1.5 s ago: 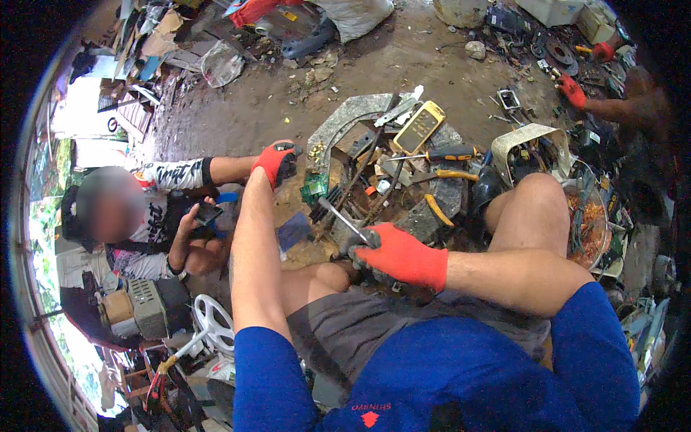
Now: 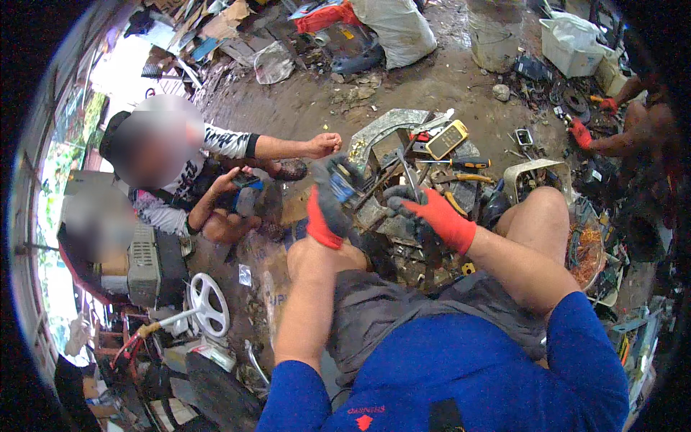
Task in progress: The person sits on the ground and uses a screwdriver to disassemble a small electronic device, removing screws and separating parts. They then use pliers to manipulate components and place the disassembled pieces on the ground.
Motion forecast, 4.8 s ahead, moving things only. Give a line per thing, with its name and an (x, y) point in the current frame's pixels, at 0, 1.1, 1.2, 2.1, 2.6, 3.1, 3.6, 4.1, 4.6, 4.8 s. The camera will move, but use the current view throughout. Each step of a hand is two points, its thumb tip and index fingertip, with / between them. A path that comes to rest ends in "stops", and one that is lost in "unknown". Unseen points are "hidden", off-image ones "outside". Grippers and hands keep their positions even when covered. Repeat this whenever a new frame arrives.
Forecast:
long screwdriver with worn red handle: (416, 192) (422, 234) (426, 233) (518, 159) (452, 246) (475, 179) (458, 185) stops
yellow-handled pliers: (453, 186) (453, 186) (453, 186) (453, 186) (453, 186) (453, 186) (453, 186) (458, 190) (450, 179) (425, 185)
left hand: (320, 166)/(349, 164) (341, 182)/(338, 177) (345, 182)/(340, 177) (287, 283)/(287, 283) (255, 246)/(258, 238) (386, 258)/(380, 250) (421, 250)/(402, 231) (427, 238)/(408, 223) stops
right hand: (398, 205)/(391, 203) (419, 243)/(426, 232) (420, 242)/(428, 231) (501, 147)/(492, 147) (439, 235)/(433, 234) (483, 204)/(487, 173) (467, 199)/(463, 184) (463, 197)/(460, 181) stops

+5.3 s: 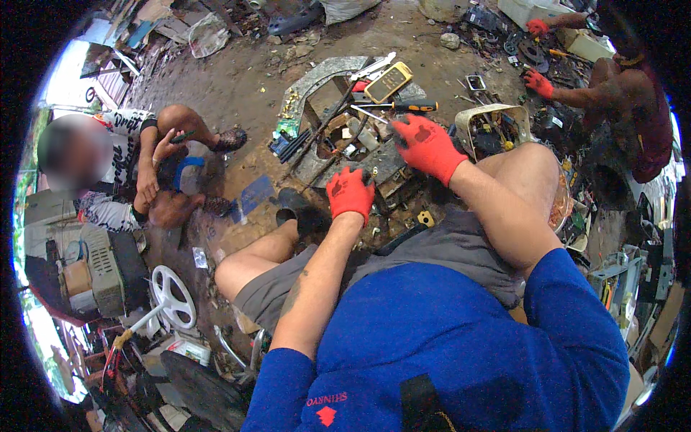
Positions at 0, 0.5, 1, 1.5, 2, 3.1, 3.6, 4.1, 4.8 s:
left hand: (373, 185)/(361, 176) (370, 182)/(357, 172) (364, 185)/(352, 175) (361, 187)/(352, 176) (356, 186)/(348, 174) (374, 170)/(366, 166) (367, 173)/(362, 167) (369, 179)/(360, 169) (370, 179)/(355, 163)
right hand: (401, 147)/(395, 126) (379, 177)/(383, 160) (380, 178)/(381, 164) (387, 161)/(386, 150) (382, 168)/(380, 156) (385, 164)/(381, 157) (379, 161)/(375, 159) (378, 175)/(371, 174) (394, 141)/(391, 139)

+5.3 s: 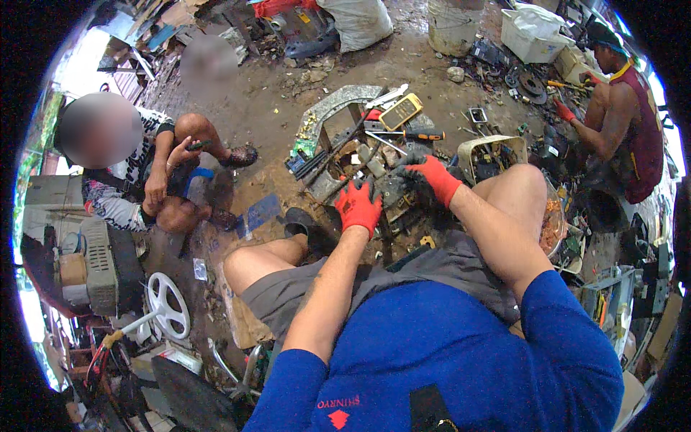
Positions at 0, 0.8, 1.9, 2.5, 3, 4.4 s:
left hand: (380, 199)/(368, 182) (374, 197)/(366, 190) (380, 202)/(375, 194) (381, 199)/(376, 188) (387, 213)/(385, 202) (386, 220)/(379, 198)
right hand: (405, 166)/(405, 164) (398, 175)/(397, 171) (393, 181)/(391, 181) (401, 175)/(398, 176) (399, 175)/(397, 171) (404, 177)/(403, 173)

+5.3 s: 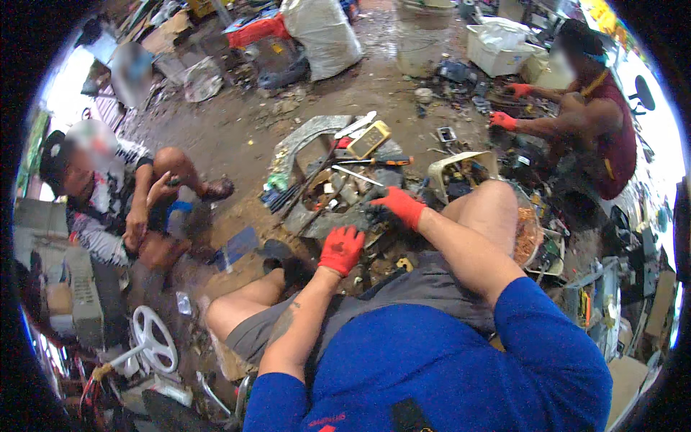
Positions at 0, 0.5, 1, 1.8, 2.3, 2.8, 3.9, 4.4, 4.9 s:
left hand: (359, 242)/(360, 236) (322, 219)/(317, 208) (251, 167)/(250, 162) (242, 169)/(243, 166) (269, 152)/(268, 150) (289, 141)/(291, 140) (287, 151)/(292, 141) (293, 150)/(290, 139) (283, 145)/(286, 141)
right hand: (370, 204)/(373, 196) (363, 196)/(361, 191) (300, 139)/(301, 134) (302, 133)/(302, 130) (333, 216)/(323, 209) (352, 228)/(336, 223) (356, 223)/(335, 216) (355, 222)/(341, 220) (357, 224)/(342, 221)

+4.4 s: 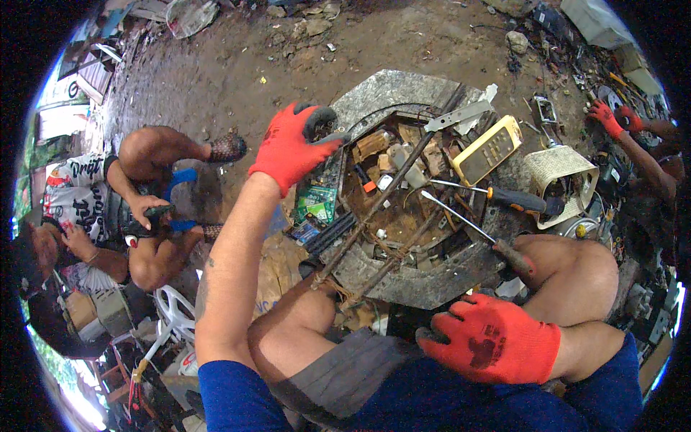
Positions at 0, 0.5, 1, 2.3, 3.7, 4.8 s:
left hand: (332, 138)/(324, 114) (312, 127)/(317, 115) (260, 138)/(265, 120) (271, 280)/(266, 266) (301, 190)/(296, 163) (280, 210)/(266, 194)
right hand: (456, 358)/(434, 344) (456, 357)/(433, 340) (458, 355)/(442, 337) (458, 319)/(465, 293) (409, 354)/(399, 329) (435, 349)/(424, 338)

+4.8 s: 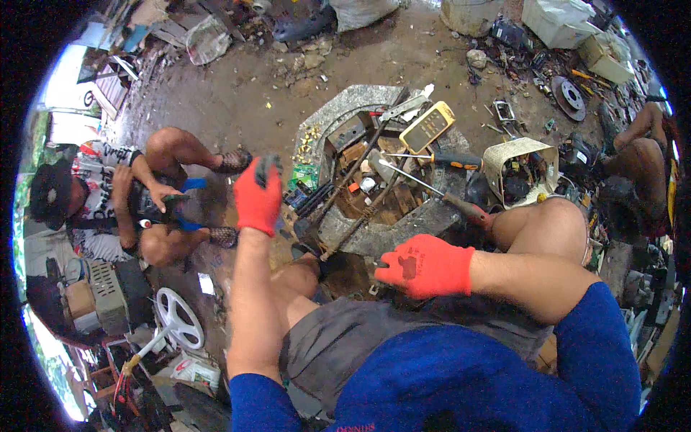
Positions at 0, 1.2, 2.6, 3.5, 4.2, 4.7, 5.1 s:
left hand: (278, 168)/(270, 160) (322, 260)/(316, 243) (306, 269)/(315, 237) (309, 282)/(315, 248) (352, 214)/(344, 204) (225, 277)/(216, 267) (269, 289)/(267, 279)
right hand: (402, 286)/(390, 275) (420, 259)/(402, 250) (432, 217)/(421, 189) (430, 230)/(420, 199) (397, 258)/(388, 244) (384, 265)/(376, 248) (415, 246)/(403, 221)

